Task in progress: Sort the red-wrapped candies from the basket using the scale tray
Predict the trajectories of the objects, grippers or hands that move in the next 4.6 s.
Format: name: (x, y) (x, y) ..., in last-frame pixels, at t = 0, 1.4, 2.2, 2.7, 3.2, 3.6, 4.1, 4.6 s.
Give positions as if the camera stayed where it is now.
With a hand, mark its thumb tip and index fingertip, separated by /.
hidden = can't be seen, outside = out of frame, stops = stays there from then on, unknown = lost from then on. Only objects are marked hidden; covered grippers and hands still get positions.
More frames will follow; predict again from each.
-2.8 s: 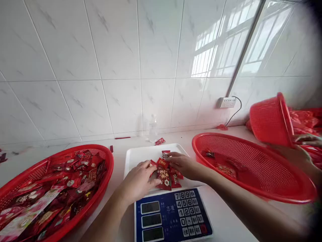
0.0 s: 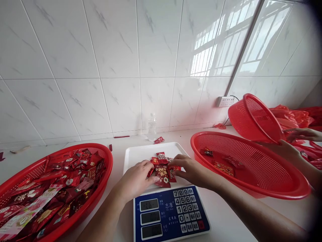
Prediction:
slim dark red candy with white label: (172, 175) (172, 175) (169, 167) (172, 164) (202, 145) (221, 164) stops
small red candy: hidden hidden (161, 163) (152, 157) (152, 158) (163, 166) hidden hidden
small bunch of red candies with gold lettering: (162, 169) (162, 170) (160, 172) (160, 172) (160, 172) (160, 172) (158, 170) (153, 170)
left hand: (160, 176)/(158, 172) (160, 176)/(159, 171) (167, 166)/(165, 172) (158, 159)/(154, 166) (157, 160)/(150, 169) (164, 169)/(167, 171) (156, 179)/(155, 170) (151, 177)/(151, 167)
right hand: (172, 171)/(167, 168) (173, 172)/(170, 167) (167, 163)/(168, 166) (174, 166)/(170, 163) (205, 144)/(202, 147) (167, 173)/(160, 161) (194, 151)/(191, 144) (149, 189)/(144, 161)

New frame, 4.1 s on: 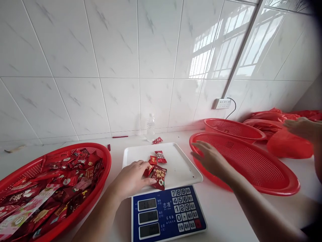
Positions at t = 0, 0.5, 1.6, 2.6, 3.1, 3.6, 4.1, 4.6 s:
pink-wrapped candy: hidden hidden hidden hidden (80, 163) (153, 159) (161, 169) (162, 172)
left hand: (155, 178)/(153, 170) (149, 177)/(150, 167) (152, 168)/(152, 165) (94, 187)/(92, 181) (87, 155)/(85, 159) (158, 155)/(155, 150) (156, 165)/(158, 155) (143, 154)/(142, 145)
right hand: (192, 151)/(189, 145) (147, 188)/(142, 161) (198, 150)/(199, 141) (175, 176)/(171, 168) (175, 173)/(171, 168) (179, 166)/(172, 165) (176, 168)/(170, 164) (173, 173)/(167, 170)

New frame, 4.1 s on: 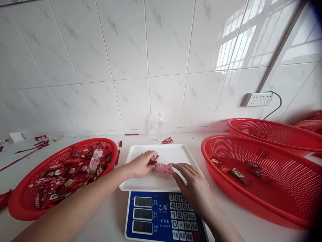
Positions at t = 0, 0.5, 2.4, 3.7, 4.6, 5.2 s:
handful of assorted red candies: hidden hidden hidden (160, 155) (155, 162) (157, 166)
left hand: (157, 165)/(161, 155) (143, 153)/(145, 143) (102, 179)/(110, 173) (153, 152)/(160, 154) (146, 159)/(159, 153) (156, 164)/(161, 153)
right hand: (175, 171)/(170, 166) (171, 176)/(167, 172) (173, 176)/(169, 170) (181, 167)/(176, 165) (180, 168)/(175, 166) (179, 169)/(174, 166)

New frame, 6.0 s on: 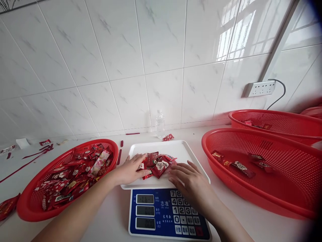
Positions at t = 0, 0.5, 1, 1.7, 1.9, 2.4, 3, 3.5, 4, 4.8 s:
handful of assorted red candies: (157, 166) (162, 164) (162, 165) (164, 167) (165, 168) (165, 169) (161, 167) stops
left hand: (152, 171)/(150, 154) (166, 175)/(158, 149) (164, 177)/(158, 151) (164, 172)/(158, 151) (167, 175)/(161, 152) (172, 173)/(165, 150) (154, 152)/(156, 148) (116, 170)/(122, 165) (118, 174)/(124, 168) (119, 173)/(126, 168)
right hand: (172, 176)/(168, 175) (171, 175)/(166, 166) (166, 184)/(161, 170) (173, 173)/(169, 172) (180, 166)/(178, 169) (176, 168)/(172, 160) (179, 166)/(175, 159) (179, 165)/(176, 165) (169, 178)/(173, 177) (169, 166)/(166, 164)

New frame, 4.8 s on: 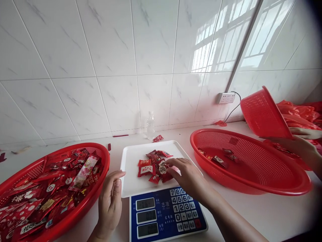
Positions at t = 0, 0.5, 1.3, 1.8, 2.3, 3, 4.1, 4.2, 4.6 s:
right hand: (169, 166)/(165, 165) (169, 159)/(165, 153) (166, 154)/(158, 151) (169, 156)/(161, 156) (174, 171)/(167, 159) (171, 168)/(164, 157) (151, 171)/(148, 171) (151, 173)/(147, 169) (150, 168)/(144, 161)

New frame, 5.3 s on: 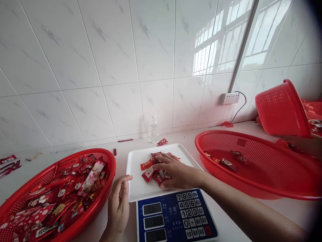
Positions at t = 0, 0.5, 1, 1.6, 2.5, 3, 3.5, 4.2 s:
right hand: (162, 189)/(150, 169) (166, 179)/(157, 158) (177, 170)/(167, 158) (162, 179)/(157, 159) (150, 180)/(147, 161) (153, 175)/(149, 162) (192, 174)/(186, 165) (202, 173)/(194, 173)

